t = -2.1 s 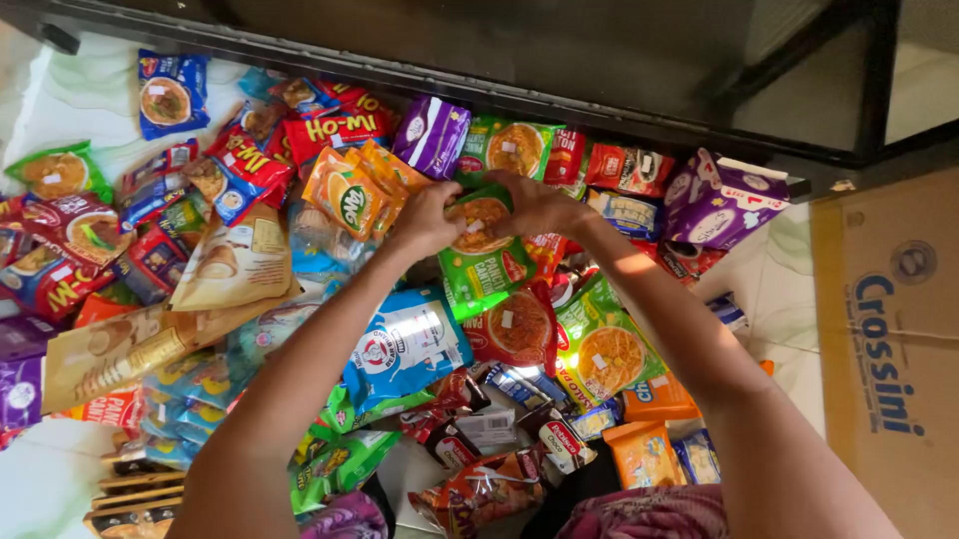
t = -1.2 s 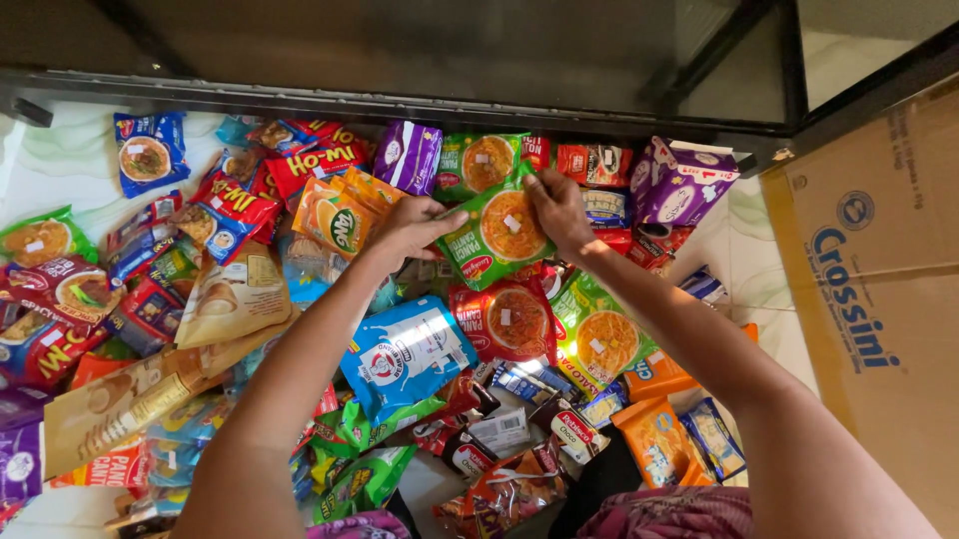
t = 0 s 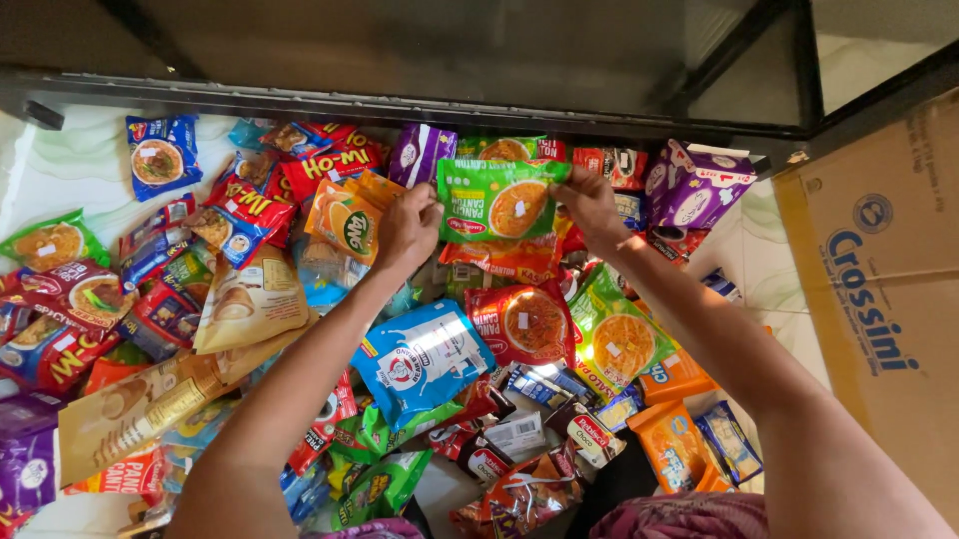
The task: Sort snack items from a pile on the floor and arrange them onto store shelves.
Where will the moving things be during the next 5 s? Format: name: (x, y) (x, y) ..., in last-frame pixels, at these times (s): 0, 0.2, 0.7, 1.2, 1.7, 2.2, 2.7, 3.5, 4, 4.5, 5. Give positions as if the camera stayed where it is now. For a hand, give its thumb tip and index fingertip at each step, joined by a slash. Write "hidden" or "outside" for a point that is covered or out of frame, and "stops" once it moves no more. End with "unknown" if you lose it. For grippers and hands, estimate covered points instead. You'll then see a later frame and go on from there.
small green Pancit Canton noodle packet: (501, 201) (502, 195) (505, 244) (483, 223) (469, 233) (458, 266) (463, 262) (457, 246) (458, 200) (458, 237) (451, 283)
left hand: (439, 205)/(436, 204) (433, 207)/(442, 207) (460, 228)/(460, 225) (431, 207)/(413, 188) (419, 212)/(421, 192) (438, 276)/(427, 223) (451, 260)/(447, 237) (431, 213)/(425, 205) (400, 155)/(399, 173) (415, 188)/(405, 201) (432, 287)/(438, 222)
right hand: (552, 186)/(547, 187) (562, 177)/(562, 177) (548, 193)/(543, 203) (535, 192)/(528, 191) (501, 231)/(507, 223) (467, 256)/(463, 242) (475, 261)/(467, 224) (487, 217)/(487, 205) (509, 145)/(500, 151) (496, 204)/(499, 198) (476, 287)/(469, 266)

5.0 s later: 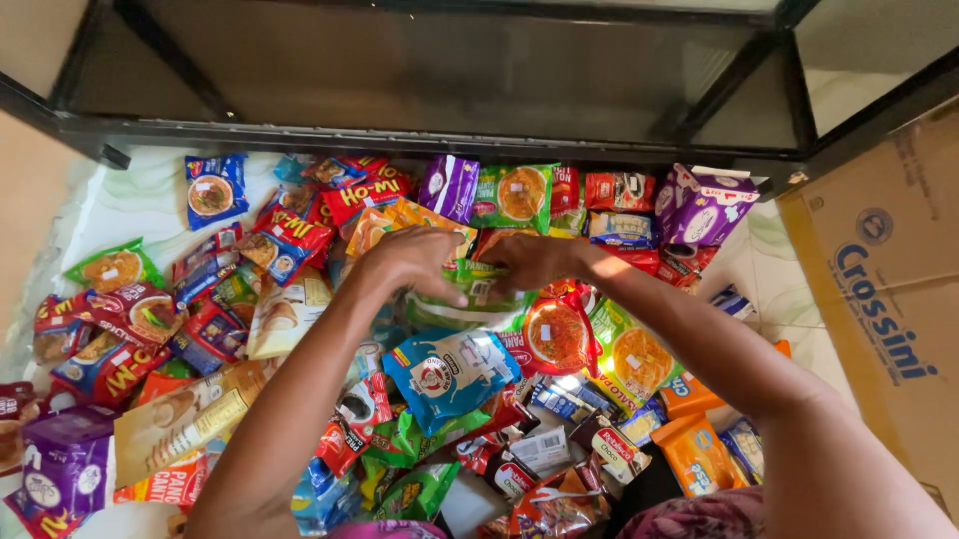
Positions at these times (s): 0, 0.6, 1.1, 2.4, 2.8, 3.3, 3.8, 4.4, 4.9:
small green Pancit Canton noodle packet: (472, 296) (454, 104) outside outside outside outside outside outside outside
left hand: (455, 299)/(459, 241) (405, 109)/(415, 93) outside outside outside outside outside outside outside
right hand: (495, 299)/(487, 281) (471, 117)/(448, 75) outside outside outside outside outside outside outside

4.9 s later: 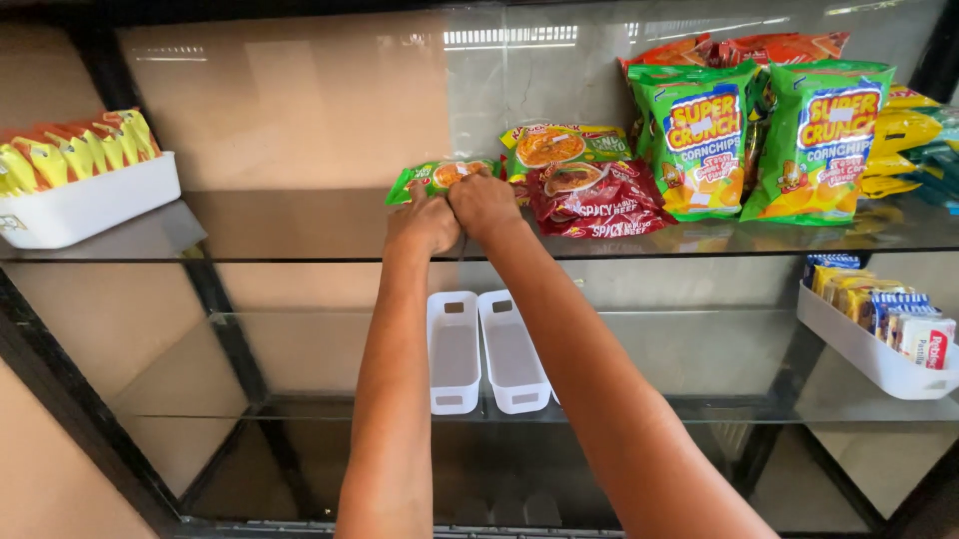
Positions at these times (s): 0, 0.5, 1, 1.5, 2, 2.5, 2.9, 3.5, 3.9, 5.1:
left hand: (445, 214)/(444, 201) (445, 209)/(441, 206) (442, 210)/(440, 205) (444, 211)/(444, 206) (445, 209)/(446, 210) (447, 207)/(445, 208) (447, 206)/(445, 205) (446, 192)/(456, 174) (444, 243)/(443, 203) outside
right hand: (461, 198)/(463, 201) (463, 192)/(465, 197) (468, 191)/(471, 194) (467, 191)/(470, 195) (468, 186)/(471, 191) (467, 185)/(469, 185) (469, 183)/(469, 183) (467, 182)/(467, 184) (463, 225)/(457, 203) outside

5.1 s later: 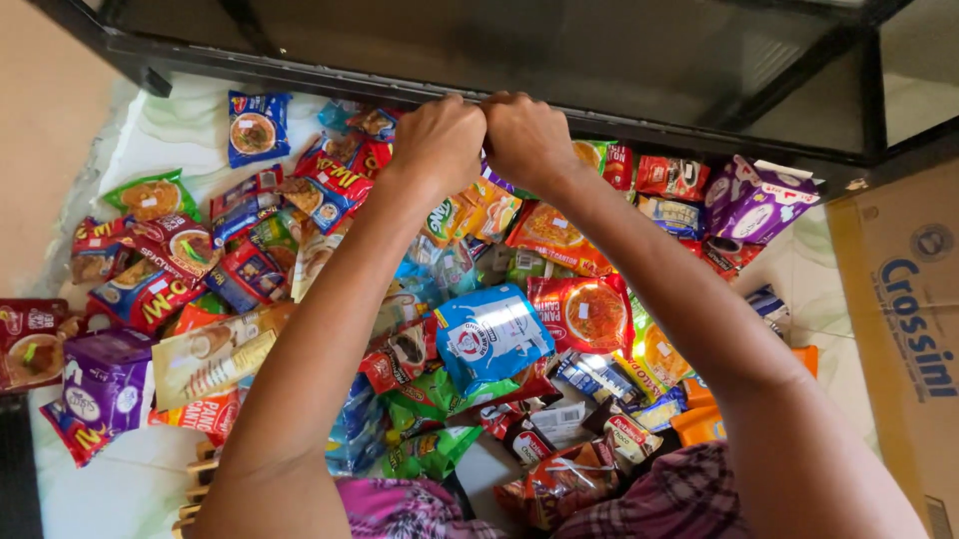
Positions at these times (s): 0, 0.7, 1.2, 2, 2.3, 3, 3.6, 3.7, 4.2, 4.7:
orange Kasalo Pack noodle packet: (560, 237) (579, 219) (542, 255) (518, 208) (528, 190) (520, 190) (512, 182) (513, 177) (518, 224) (524, 180)
left hand: (460, 152)/(462, 139) (506, 241)/(509, 233) (524, 224)/(525, 218) (493, 153)/(492, 177) (483, 139)/(485, 161) (472, 137)/(465, 149) (458, 137)/(452, 148) (455, 133)/(450, 136) (531, 159)/(518, 163) (487, 124)/(486, 140)
right hand: (492, 145)/(489, 122) (516, 247)/(515, 211) (526, 229)/(524, 226) (570, 181)/(570, 191) (602, 154)/(599, 171) (584, 184)/(582, 201) (570, 179)/(559, 186) (562, 186)/(558, 171) (548, 192)/(547, 183) (571, 168)/(579, 149)

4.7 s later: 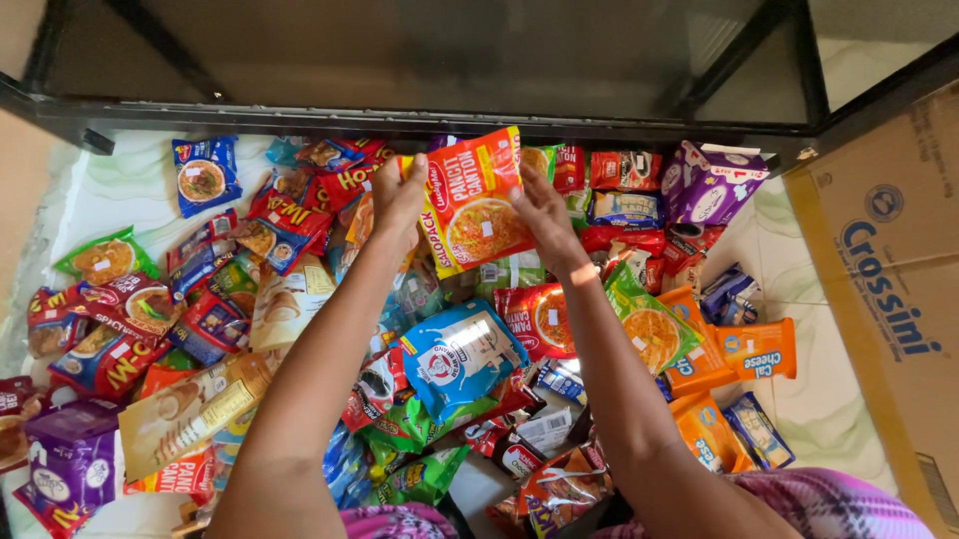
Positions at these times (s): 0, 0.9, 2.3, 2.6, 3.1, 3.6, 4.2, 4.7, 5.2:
orange Kasalo Pack noodle packet: (472, 202) (469, 210) (424, 168) (420, 155) (373, 128) (363, 5) hidden outside outside
left hand: (423, 154)/(426, 170) (421, 147)/(402, 157) (383, 166)/(373, 124) (367, 154)/(338, 94) (325, 109)/(329, 69) (336, 3)/outside unknown
right hand: (511, 187)/(518, 166) (528, 193)/(524, 204) (501, 144)/(518, 106) (499, 137)/(509, 120) (431, 175)/(410, 130) (454, 30)/outside unknown

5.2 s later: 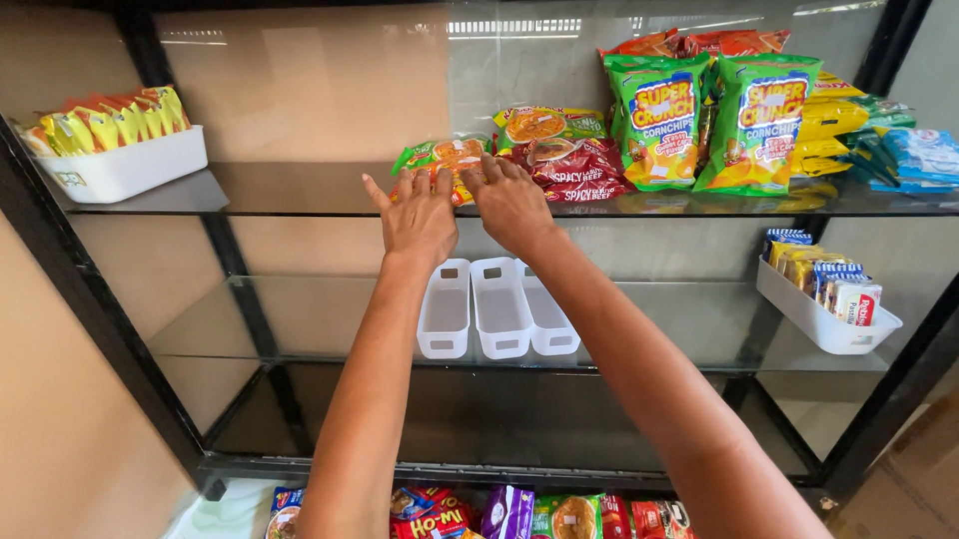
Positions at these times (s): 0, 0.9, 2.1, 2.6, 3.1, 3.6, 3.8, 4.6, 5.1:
small green Pancit Canton noodle packet: (442, 154) (442, 154) (434, 151) (440, 176) (429, 178) (447, 190) stops
orange Kasalo Pack noodle packet: (444, 181) (427, 174) (320, 177) (334, 173) (421, 157) (407, 159) (420, 161) (427, 160) (435, 156)
left hand: (435, 210)/(441, 171) (445, 204)/(463, 171) (419, 174)/(423, 158) (364, 182)/(340, 172) (377, 109)/(383, 114) (409, 173)/(400, 168) (402, 187)/(403, 155) (424, 146)/(402, 161) (427, 163)/(428, 172)
right hand: (487, 196)/(470, 169) (486, 158)/(467, 153) (442, 182)/(439, 156) (452, 193)/(455, 175) (441, 185)/(446, 182) (410, 167)/(411, 162) (430, 167)/(431, 167) (441, 138)/(439, 135) (442, 158)/(449, 157)

